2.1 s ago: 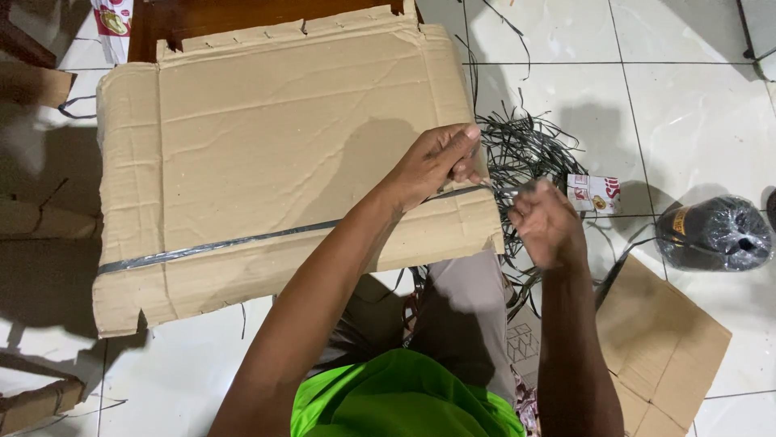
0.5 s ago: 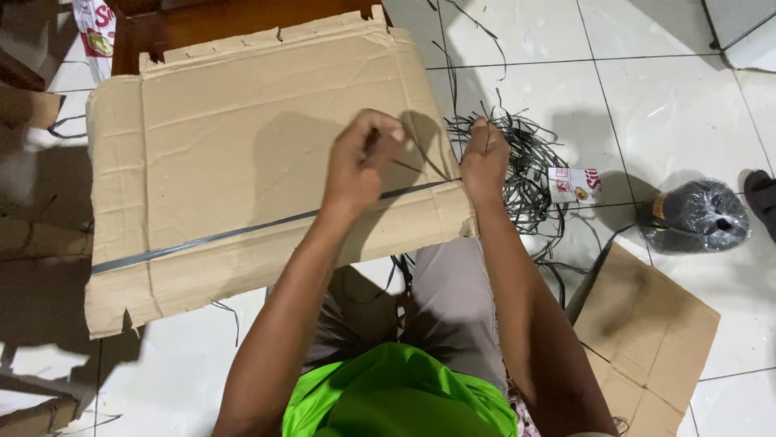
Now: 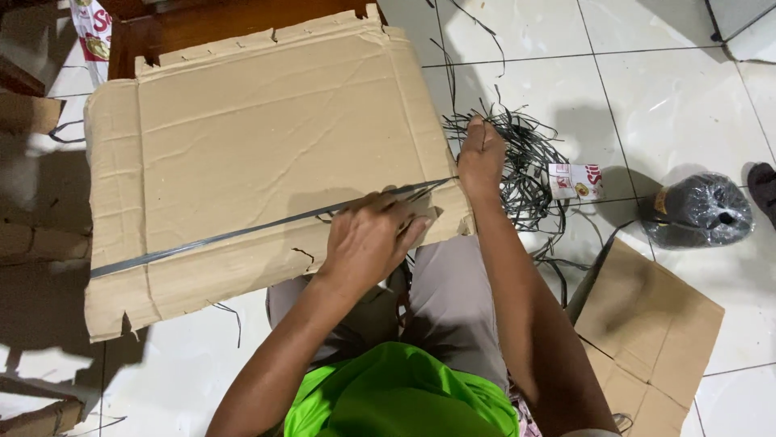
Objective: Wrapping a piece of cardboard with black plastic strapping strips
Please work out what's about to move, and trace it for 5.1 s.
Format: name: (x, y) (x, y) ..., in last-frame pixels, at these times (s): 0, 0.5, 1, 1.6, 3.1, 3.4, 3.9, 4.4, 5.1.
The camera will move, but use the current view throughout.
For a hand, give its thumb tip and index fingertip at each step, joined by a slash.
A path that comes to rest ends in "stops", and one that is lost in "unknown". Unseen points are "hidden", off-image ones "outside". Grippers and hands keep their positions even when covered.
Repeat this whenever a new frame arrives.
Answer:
left hand: (428, 219)/(410, 219) (452, 178)/(448, 171) (459, 145)/(455, 164) (463, 142)/(455, 170) (463, 147)/(473, 123) (446, 172)/(452, 170) (443, 172)/(443, 170) (443, 169)/(446, 169) (445, 167)/(452, 165)
right hand: (479, 123)/(464, 144) (475, 122)/(459, 144) (504, 128)/(480, 137) (488, 145)/(483, 152) (462, 177)/(455, 181) (460, 171)/(457, 179) (464, 173)/(460, 182) (459, 169)/(456, 167) (460, 177)/(452, 174)

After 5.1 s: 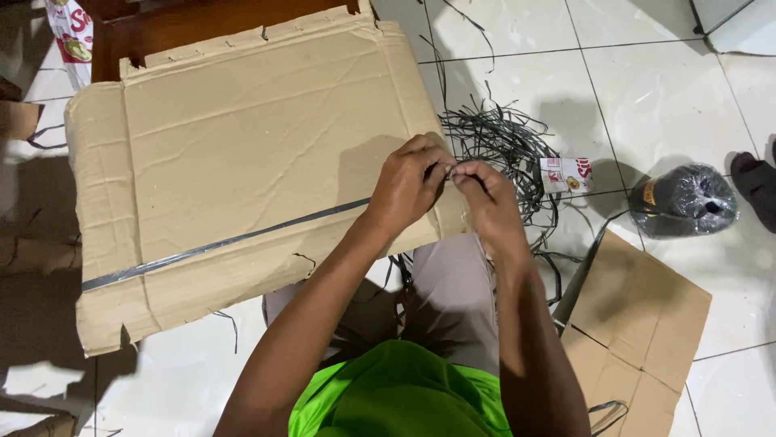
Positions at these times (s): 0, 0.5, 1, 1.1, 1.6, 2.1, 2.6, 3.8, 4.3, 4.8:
black plastic strapping strip: (273, 227) (275, 226) (278, 226) (278, 225) (277, 225) (279, 224) (277, 224) (281, 222) (281, 224) (287, 221)
left hand: (447, 165)/(454, 164) (449, 171)/(450, 170) (445, 177)/(441, 168) (444, 177)/(441, 167) (452, 169)/(451, 156) (452, 163)/(444, 164) (462, 164)/(439, 180) (452, 152)/(450, 168) (460, 162)/(452, 162) (455, 165)/(457, 168)
right hand: (462, 175)/(454, 173) (458, 170)/(453, 171) (473, 170)/(466, 185) (474, 172)/(468, 188) (504, 157)/(482, 176) (491, 150)/(475, 173) (500, 169)/(492, 156) (496, 126)/(475, 153) (488, 186)/(484, 168) (508, 144)/(485, 152)

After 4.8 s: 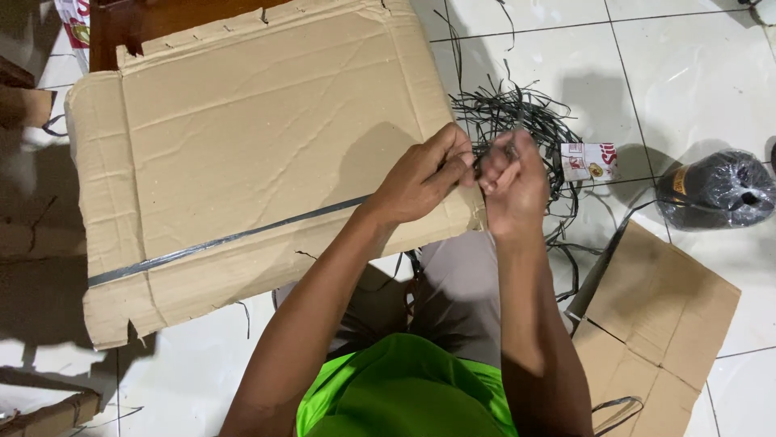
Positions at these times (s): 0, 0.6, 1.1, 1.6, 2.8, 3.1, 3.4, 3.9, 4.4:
brown cardboard sheet: (269, 160) (269, 160) (272, 159) (274, 155) (284, 151) (285, 151) (286, 155) (272, 155) (259, 159)
left hand: (466, 158)/(468, 161) (474, 163)/(468, 168) (289, 142)/(261, 115) (130, 116)/(75, 143) (85, 111)/(119, 153) (89, 115)/(112, 149) (88, 120)/(111, 150) (236, 165)/(207, 119) (297, 190)/(248, 141)
right hand: (525, 134)/(500, 143) (483, 121)/(474, 150) (400, 103)/(430, 75) (379, 66)/(436, 55) (398, 38)/(430, 66) (398, 37)/(431, 62) (398, 40)/(435, 57) (399, 38)/(431, 57) (397, 38)/(428, 55)

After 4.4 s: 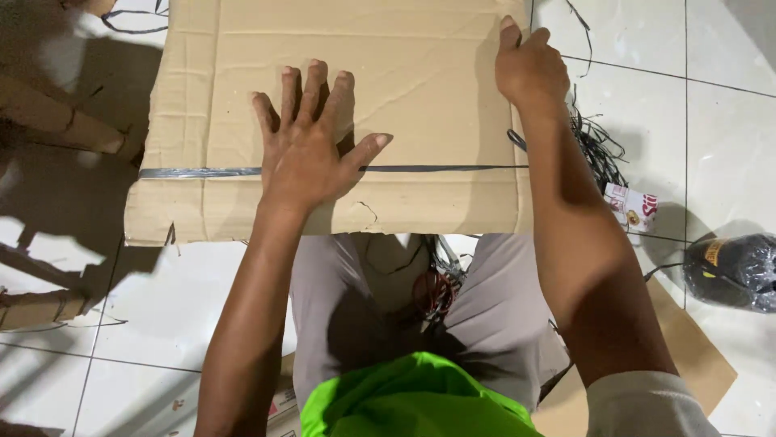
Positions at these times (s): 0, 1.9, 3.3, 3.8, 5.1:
brown cardboard sheet: (346, 97) (316, 161) (353, 124) (356, 142) (356, 142)
black plastic strapping strip: hidden hidden (464, 306) (464, 306) (459, 291)
left hand: (383, 137)/(345, 74) (522, 336)/(517, 326) (358, 198)/(340, 168) (453, 285)/(474, 283) (453, 306)/(451, 304)
right hand: (512, 18)/(530, 48) (463, 214)/(470, 159) (456, 192)/(465, 165) (492, 272)/(486, 256) (459, 314)/(456, 311)

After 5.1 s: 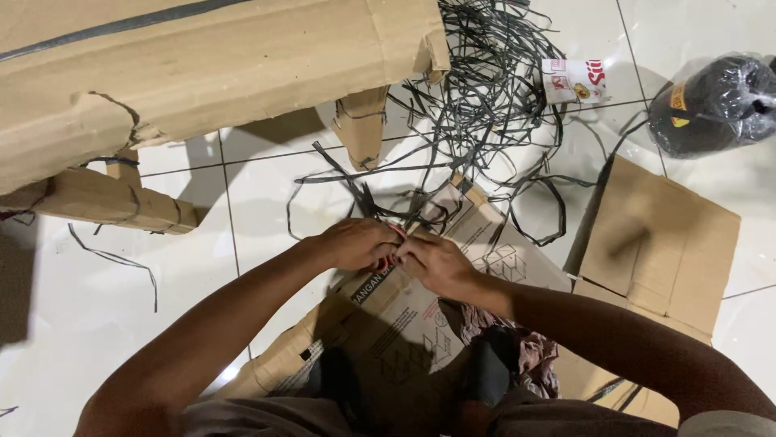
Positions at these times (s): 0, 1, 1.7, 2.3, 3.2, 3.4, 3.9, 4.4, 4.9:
black plastic strapping strip: (395, 228) (367, 218) (306, 225) (211, 244) (184, 276) (186, 260) (127, 228) (152, 178) (207, 229)
left hand: (393, 248)/(393, 249) (363, 219)/(363, 220) (259, 229)/(258, 234) (141, 281)/(142, 280) (200, 268)/(206, 268) (159, 288)/(166, 287) (97, 246)/(109, 248) outside outside
right hand: (405, 257)/(400, 254) (387, 251)/(385, 202) (369, 212)/(369, 218) (295, 194)/(296, 199) (191, 277)/(199, 267) (225, 228)/(233, 230) (177, 201)/(174, 209) (202, 167)/(206, 160) (131, 174)/(130, 161)

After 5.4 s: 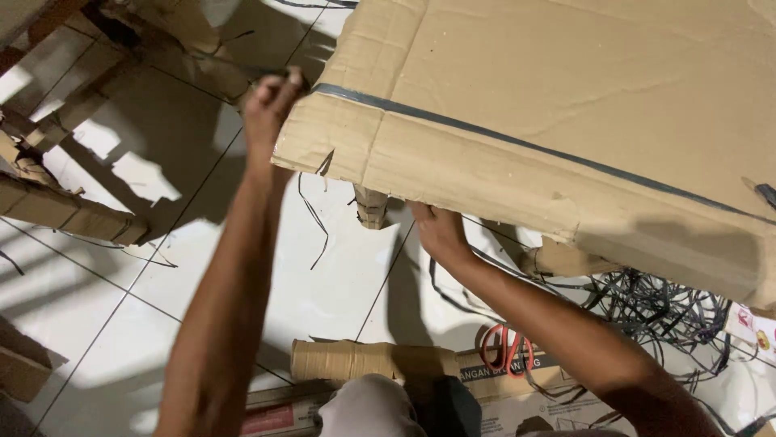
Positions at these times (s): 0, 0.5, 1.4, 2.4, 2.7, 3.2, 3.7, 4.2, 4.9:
black plastic strapping strip: (273, 73) outside (494, 38) (390, 146) (350, 153) (342, 151) (349, 157) (353, 161) outside
left hand: (299, 75)/(295, 81) outside (488, 39)/(485, 40) (609, 288)/(605, 288) (554, 285)/(551, 281) (514, 285)/(509, 268) (520, 288)/(510, 261) (494, 294)/(479, 267) outside
right hand: (412, 192)/(411, 195) (461, 242)/(444, 241) (575, 328)/(562, 314) (598, 281)/(598, 260) (620, 294)/(619, 277) (687, 295)/(687, 281) (725, 300)/(726, 289) (730, 238)/(732, 232) (746, 172)/(746, 170)

